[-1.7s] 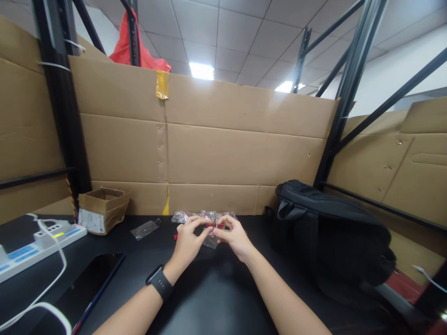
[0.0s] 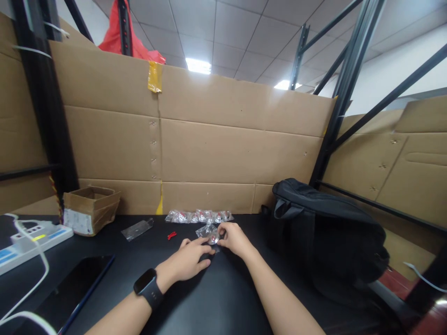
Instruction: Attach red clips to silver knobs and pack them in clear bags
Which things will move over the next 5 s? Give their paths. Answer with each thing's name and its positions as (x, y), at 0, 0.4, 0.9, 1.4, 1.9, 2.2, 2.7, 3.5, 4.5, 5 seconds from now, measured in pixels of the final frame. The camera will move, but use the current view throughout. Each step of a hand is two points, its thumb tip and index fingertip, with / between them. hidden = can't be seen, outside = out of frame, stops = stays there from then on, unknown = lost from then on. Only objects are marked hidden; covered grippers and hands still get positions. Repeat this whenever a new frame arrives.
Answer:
silver knob with red clip: (214, 237) (214, 234) (208, 235) (207, 248) (196, 300) (198, 298) (200, 307) (197, 312) hidden hidden
clear plastic bag: (208, 234) (207, 233) (206, 238) (206, 249) (190, 314) (192, 313) (197, 322) (193, 334) (192, 213) (187, 220)
left hand: (209, 261)/(216, 255) (202, 254)/(207, 252) (194, 249)/(206, 234) (199, 252)/(201, 254) (187, 307)/(189, 301) (189, 313)/(187, 309) (183, 295)/(184, 315) (184, 308)/(195, 299) (188, 212)/(187, 208) (170, 234)/(168, 231)
right hand: (219, 244)/(219, 235) (211, 241)/(213, 230) (214, 241)/(212, 239) (215, 256)/(212, 255) (208, 296)/(205, 297) (209, 306)/(206, 304) (215, 289)/(213, 298) (215, 324)/(197, 308) (244, 238)/(240, 231) (237, 239)/(235, 232)

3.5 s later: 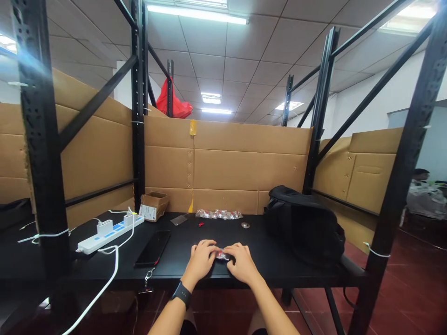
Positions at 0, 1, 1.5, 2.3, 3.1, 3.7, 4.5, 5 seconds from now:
clear plastic bag: (222, 255) (215, 209) (212, 212) stops
round silver knob: (245, 225) (245, 225) (245, 225) (232, 229) (228, 219) stops
small red clip: (201, 224) (201, 224) (202, 223) (213, 223) (220, 220) (224, 219) stops
left hand: (216, 251)/(220, 250) (211, 210)/(210, 207) (201, 223)/(199, 221) (210, 225)/(210, 225) (220, 220)/(221, 221) (225, 219)/(225, 220) stops
right hand: (232, 261)/(222, 253) (250, 226)/(247, 222) (245, 228)/(244, 224) (233, 235)/(229, 226) (228, 222)/(228, 214) (228, 222)/(228, 212) (227, 220)/(228, 216) (227, 218)/(227, 222)

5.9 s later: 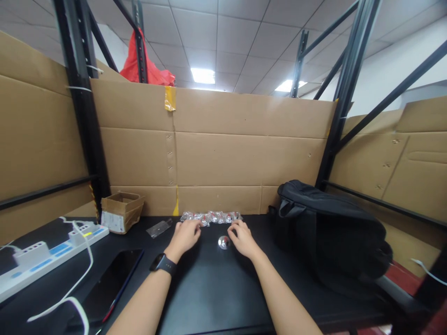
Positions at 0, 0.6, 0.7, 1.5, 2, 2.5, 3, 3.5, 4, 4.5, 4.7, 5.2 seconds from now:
round silver knob: (223, 243) (223, 243) (223, 243) (223, 243) (223, 243) (223, 243) (223, 243) (223, 243) (223, 243) (225, 244) (224, 244) (225, 234)
round silver knob: hidden (240, 234) (240, 233) (228, 222) (220, 230) (220, 229) (222, 231) (222, 234) (220, 238) (213, 244) (214, 243) (216, 234)
small red clip: (189, 233) (194, 227) (196, 226) (214, 229) (217, 229) (218, 228) (219, 230) (220, 233) (220, 235) (212, 240) (213, 239) (213, 231)
left hand: (199, 231)/(203, 228) (194, 230)/(196, 232) (197, 230)/(198, 232) (214, 231)/(215, 231) (218, 229)/(218, 231) (219, 231)/(220, 232) (220, 231)/(221, 231) (222, 235)/(224, 230) (220, 237)/(220, 237) (211, 240)/(211, 242) (212, 239)/(214, 239) (213, 230)/(213, 231)
right hand: (232, 233)/(230, 232) (244, 239)/(241, 231) (244, 239)/(241, 230) (228, 231)/(230, 217) (219, 240)/(222, 225) (220, 241)/(225, 231) (223, 230)/(223, 234) (223, 233)/(224, 238) (226, 231)/(225, 235) (227, 242)/(225, 242) (228, 241)/(227, 241) (229, 233)/(228, 234)

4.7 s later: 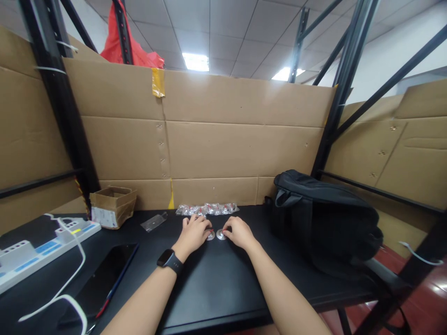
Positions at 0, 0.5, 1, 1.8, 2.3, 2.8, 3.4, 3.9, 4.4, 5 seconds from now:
clear plastic bag: (153, 222) (153, 222) (153, 222) (153, 222) (153, 222) (153, 222) (153, 222) (153, 222) (180, 228) (215, 231)
round silver knob: (221, 234) (221, 225) (218, 221) (216, 225) (218, 227) (217, 229) (213, 228) (217, 226) (224, 223) (223, 238)
round silver knob: (210, 234) (212, 225) (212, 218) (213, 225) hidden hidden hidden hidden hidden hidden
small red clip: (209, 231) (209, 222) (209, 215) hidden hidden hidden hidden hidden hidden hidden
left hand: (209, 231)/(210, 230) (209, 222)/(209, 222) (212, 217)/(212, 216) (213, 226)/(214, 225) (215, 229)/(216, 229) (214, 225)/(216, 232) unknown
right hand: (224, 232)/(223, 232) (225, 224)/(224, 225) (220, 218)/(220, 220) (216, 229)/(217, 219) (219, 228)/(216, 221) (217, 231)/(215, 223) (215, 237)/(213, 223) (220, 233)/(215, 222) (225, 231)/(222, 217) (225, 246)/(223, 242)

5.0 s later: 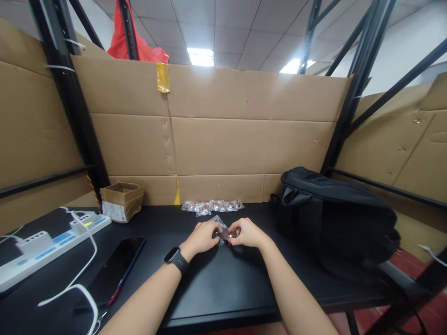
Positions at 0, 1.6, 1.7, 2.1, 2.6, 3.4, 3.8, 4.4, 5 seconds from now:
clear plastic bag: (220, 228) (215, 222) (213, 221) (214, 221) (218, 226) (216, 230) (214, 228) (215, 226) (222, 223)
round silver knob: (228, 234) (222, 229) (220, 229) (220, 227) (219, 226) (218, 224) (216, 224) (216, 224) (222, 225)
right hand: (231, 243)/(228, 239) (226, 231)/(226, 228) (227, 230)/(225, 229) (221, 234)/(224, 230) (221, 229)/(226, 221) (222, 228)/(222, 217) (227, 228)/(221, 223) (223, 231)/(222, 231) (233, 225)/(229, 217)

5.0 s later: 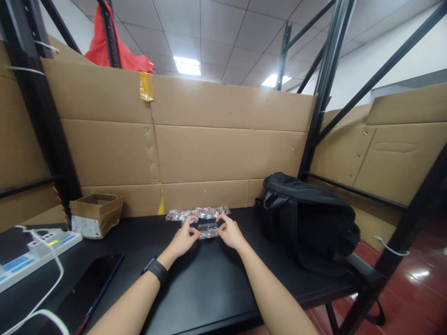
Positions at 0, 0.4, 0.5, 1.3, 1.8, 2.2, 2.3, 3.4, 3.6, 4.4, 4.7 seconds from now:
clear plastic bag: (207, 230) (209, 233) (207, 233) (210, 223) stops
round silver knob: (208, 232) (209, 233) (208, 233) (211, 224) stops
left hand: (200, 233)/(202, 224) (202, 239)/(207, 233) (202, 240)/(207, 234) (191, 234)/(191, 228) (183, 229)/(183, 225) (195, 242)/(196, 244) (194, 242)/(196, 243) (180, 241)/(180, 235) stops
right hand: (219, 231)/(215, 223) (215, 240)/(211, 233) (215, 239)/(211, 233) (213, 229)/(214, 220) (228, 229)/(229, 222) (229, 230)/(230, 228) (229, 230)/(230, 229) (235, 234)/(234, 230) stops

